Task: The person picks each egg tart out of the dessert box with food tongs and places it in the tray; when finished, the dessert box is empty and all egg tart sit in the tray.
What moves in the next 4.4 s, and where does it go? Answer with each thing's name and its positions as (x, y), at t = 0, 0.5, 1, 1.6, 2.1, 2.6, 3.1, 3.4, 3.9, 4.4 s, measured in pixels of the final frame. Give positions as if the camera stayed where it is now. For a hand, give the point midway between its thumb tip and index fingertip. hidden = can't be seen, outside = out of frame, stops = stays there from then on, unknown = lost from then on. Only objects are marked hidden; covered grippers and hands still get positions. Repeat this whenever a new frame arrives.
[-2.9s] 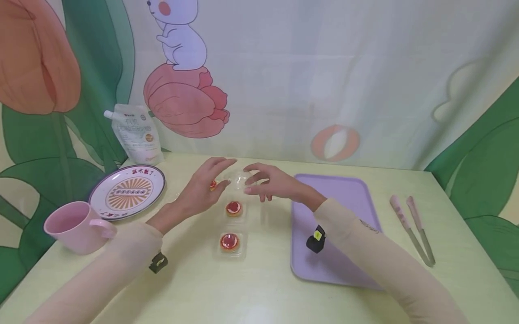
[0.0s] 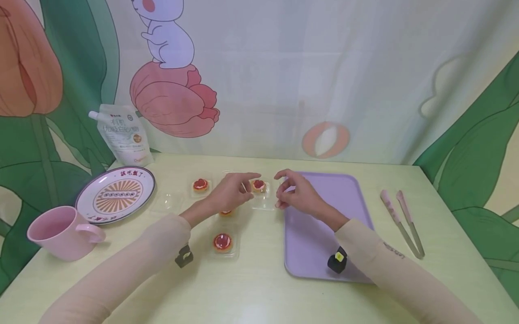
clear plastic dessert box lid: (263, 196) (262, 206) stops
left hand: (258, 185) (256, 194) (256, 197) (256, 197) (247, 191) (226, 194) (220, 218) (220, 231) (219, 236) (220, 238)
right hand: (275, 186) (271, 195) (270, 199) (272, 198) (276, 195) (265, 192) (242, 216) (233, 229) (227, 235) (226, 237)

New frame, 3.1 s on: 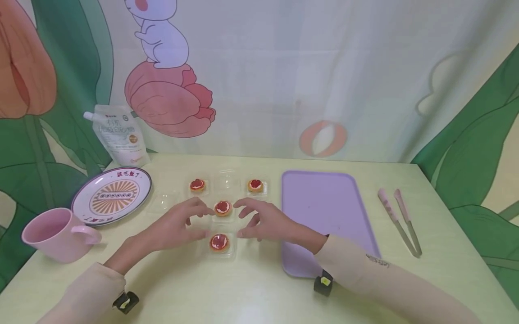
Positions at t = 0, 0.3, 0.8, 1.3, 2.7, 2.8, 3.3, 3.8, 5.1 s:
left hand: (216, 219) (216, 231) (216, 237) (216, 238) (220, 235) stops
right hand: (238, 217) (229, 230) (224, 235) (222, 237) (223, 235) stops

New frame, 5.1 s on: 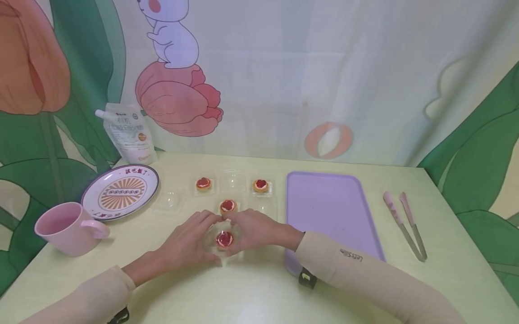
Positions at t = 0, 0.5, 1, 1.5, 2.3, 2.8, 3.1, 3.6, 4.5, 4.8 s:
clear plastic dessert box lid: (224, 237) (225, 222) (236, 194) (240, 188) (257, 202) (260, 215) (262, 226) (262, 232) (264, 238) (264, 239)
left hand: (227, 235) (224, 217) (235, 187) (236, 180) (248, 185) (254, 202) (255, 214) (256, 219) (257, 223) (257, 224)
right hand: (225, 231) (227, 220) (247, 191) (250, 184) (265, 188) (272, 205) (274, 215) (274, 220) (274, 227) (274, 227)

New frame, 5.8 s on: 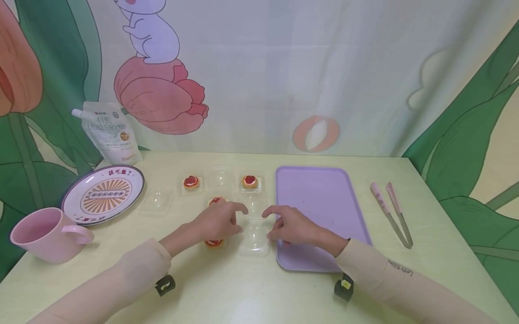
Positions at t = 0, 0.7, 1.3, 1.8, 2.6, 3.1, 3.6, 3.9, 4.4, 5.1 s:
pink-tipped metal food tongs: (392, 215) (392, 215) (392, 215) (392, 215) (392, 215) (390, 217) (387, 216) (386, 216) (385, 216) (403, 197)
left hand: (246, 218) (245, 211) (231, 201) (204, 182) (196, 178) stops
right hand: (265, 223) (271, 216) (308, 197) (364, 191) (383, 210) (383, 206) (375, 207) (375, 212) (379, 211) (381, 197)

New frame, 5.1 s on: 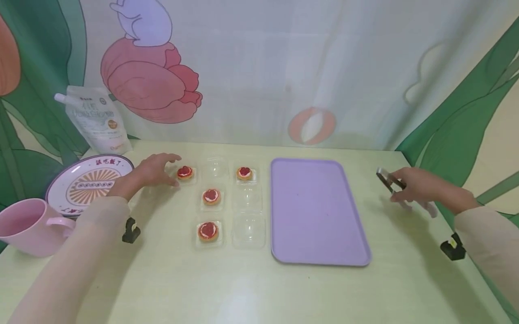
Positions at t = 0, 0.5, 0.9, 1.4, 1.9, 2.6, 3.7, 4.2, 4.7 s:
pink-tipped metal food tongs: (401, 191) (391, 189) (392, 170) (347, 150) (272, 139) (216, 144) (193, 152) (185, 154) (190, 153)
right hand: (376, 191) (372, 177) (386, 158) (343, 146) (270, 137) (216, 141) (196, 150) (187, 157) (189, 158)

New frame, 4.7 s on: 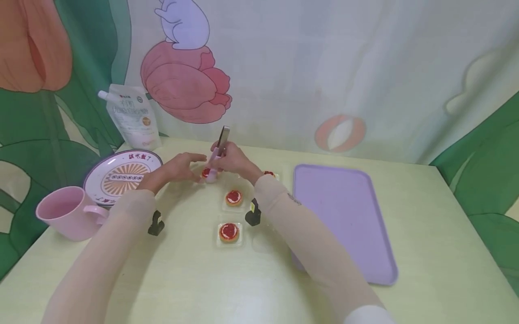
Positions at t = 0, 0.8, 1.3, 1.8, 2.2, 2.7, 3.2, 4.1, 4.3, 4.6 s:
pink-tipped metal food tongs: (218, 153) (221, 153) (228, 147) (261, 134) (304, 139) (339, 152) (337, 159) (339, 158) (343, 156) (351, 150)
egg tart with red topping: (208, 173) (209, 171) (214, 165) (240, 152) (279, 157) (314, 172) (315, 179) stops
right hand: (215, 158) (217, 159) (223, 152) (250, 141) (288, 145) (319, 160) (320, 165) (323, 163) (326, 161) (331, 157)

